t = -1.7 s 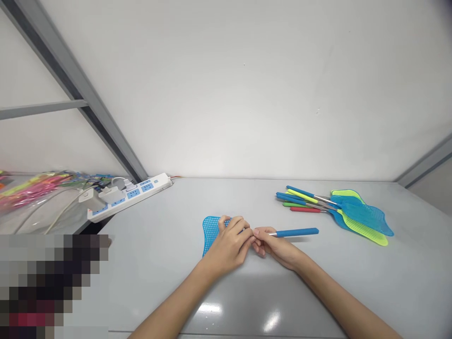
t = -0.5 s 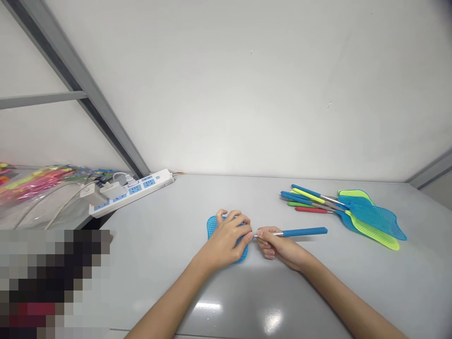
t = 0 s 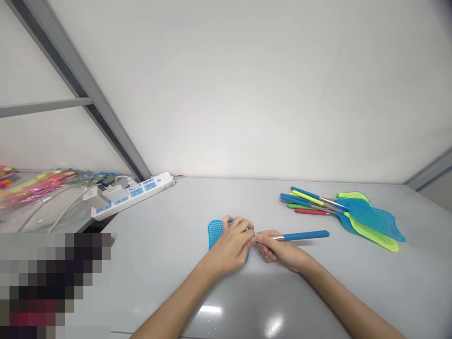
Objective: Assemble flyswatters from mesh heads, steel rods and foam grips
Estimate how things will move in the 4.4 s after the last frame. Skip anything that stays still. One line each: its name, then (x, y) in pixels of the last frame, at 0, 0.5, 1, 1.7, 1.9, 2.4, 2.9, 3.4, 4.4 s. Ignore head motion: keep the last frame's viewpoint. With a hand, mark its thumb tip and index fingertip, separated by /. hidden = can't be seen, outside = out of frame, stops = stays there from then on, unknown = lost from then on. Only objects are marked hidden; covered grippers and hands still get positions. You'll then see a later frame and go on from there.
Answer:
left hand: (252, 238)/(254, 245) (256, 240)/(258, 246) (256, 240)/(258, 250) (255, 242)/(258, 250) (255, 241)/(257, 250) (254, 239)/(254, 247) (252, 238)/(253, 245) (254, 240)/(257, 249) (253, 225)/(260, 244)
right hand: (257, 237)/(268, 252) (259, 233)/(269, 249) (259, 236)/(270, 247) (260, 237)/(271, 246) (261, 236)/(272, 245) (263, 234)/(275, 246) (264, 234)/(271, 250) (259, 235)/(263, 253) (269, 221)/(267, 245)

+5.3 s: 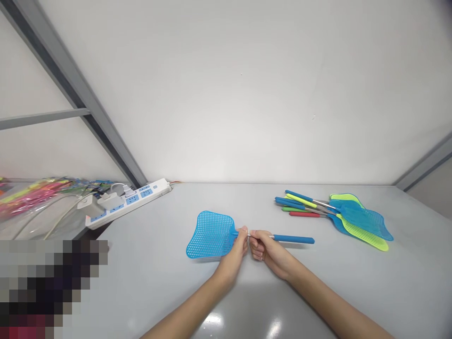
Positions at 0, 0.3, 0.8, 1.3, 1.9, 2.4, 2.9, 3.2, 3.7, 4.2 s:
blue flyswatter with telescopic steel rod: (250, 236) (249, 232) (248, 229) (248, 231) (234, 247) (235, 245) (236, 241) (236, 238) stops
left hand: (249, 228)/(247, 244) (243, 225)/(236, 242) (239, 221)/(232, 238) (238, 222)/(231, 239) (251, 232)/(243, 254) (253, 234)/(240, 253) (251, 230)/(236, 249) (246, 226)/(232, 245) (244, 226)/(232, 244) (242, 225)/(231, 244)
right hand: (252, 232)/(258, 248) (254, 229)/(261, 243) (260, 227)/(267, 240) (260, 228)/(267, 243) (252, 240)/(261, 258) (253, 243)/(264, 257) (253, 238)/(265, 253) (256, 235)/(267, 249) (258, 235)/(268, 249) (259, 231)/(266, 250)

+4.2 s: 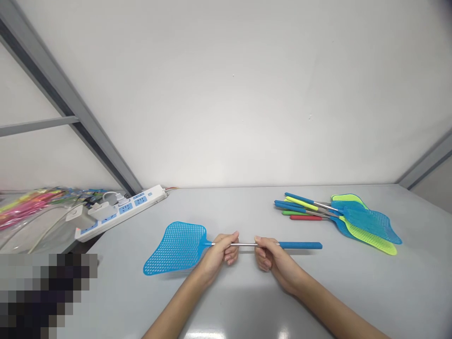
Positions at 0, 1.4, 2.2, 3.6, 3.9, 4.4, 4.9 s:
blue flyswatter with telescopic steel rod: (232, 244) (227, 251) (228, 253) (229, 252) (229, 253) (228, 252) (227, 246)
left hand: (240, 232)/(228, 253) (249, 240)/(249, 268) (249, 244)/(253, 267) (249, 244)/(256, 269) (249, 244)/(251, 271) (247, 242)/(248, 269) (244, 238)/(243, 263)

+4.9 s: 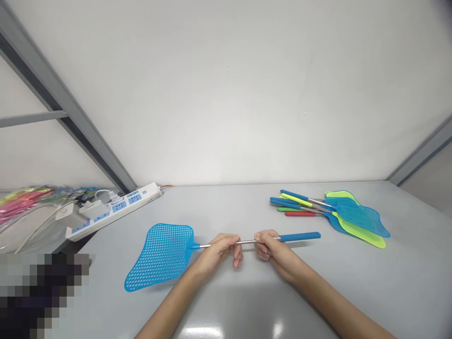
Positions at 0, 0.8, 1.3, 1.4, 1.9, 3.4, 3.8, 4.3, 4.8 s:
blue flyswatter with telescopic steel rod: (222, 244) (223, 241) (224, 241) (224, 241) (233, 223) (220, 246) (219, 252) (222, 248) (220, 245)
left hand: (239, 236)/(238, 260) (236, 233)/(234, 257) (235, 233)/(232, 256) (235, 233)/(232, 256) (220, 219)/(233, 230) (244, 240)/(240, 259) (245, 242)/(243, 266) (242, 242)/(235, 257) (238, 239)/(228, 254)
right hand: (256, 237)/(269, 252) (258, 233)/(271, 248) (258, 233)/(272, 248) (258, 233)/(272, 248) (266, 223)/(271, 241) (250, 240)/(254, 263) (249, 244)/(257, 267) (249, 244)/(261, 261) (247, 242)/(260, 259)

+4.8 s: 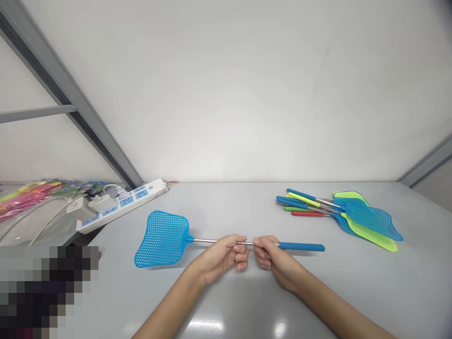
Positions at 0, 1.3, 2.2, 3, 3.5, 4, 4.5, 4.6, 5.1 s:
left hand: (245, 237)/(236, 252) (249, 234)/(254, 262) (251, 234)/(260, 264) (252, 237)/(258, 261) (253, 237)/(261, 259) (253, 238)/(260, 258) (253, 237)/(256, 257) (252, 237)/(256, 257) (251, 235)/(252, 256)

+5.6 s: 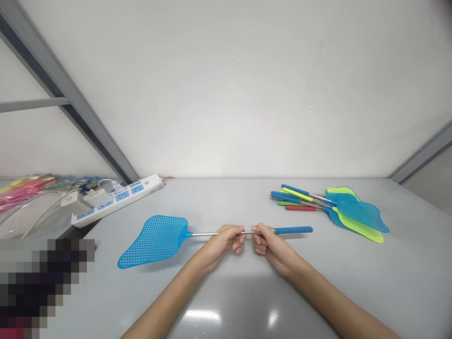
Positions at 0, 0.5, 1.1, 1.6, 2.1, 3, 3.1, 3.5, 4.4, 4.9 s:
blue flyswatter with telescopic steel rod: (218, 234) (218, 234) (221, 232) (222, 232) (223, 231) (226, 230) (226, 230) (227, 229) (219, 230) (211, 236)
left hand: (244, 227)/(241, 246) (242, 226)/(235, 244) (242, 226)/(235, 244) (240, 225)/(233, 243) (239, 225)/(232, 242) (237, 224)/(230, 240) (236, 224)/(230, 241) (235, 223)/(228, 240) (238, 222)/(236, 245) (245, 229)/(245, 249)
right hand: (254, 229)/(261, 240) (254, 228)/(262, 240) (256, 227)/(266, 241) (256, 226)/(266, 240) (257, 225)/(268, 240) (261, 224)/(270, 239) (261, 223)/(271, 239) (263, 223)/(273, 238) (259, 224)/(258, 243) (253, 227)/(249, 250)

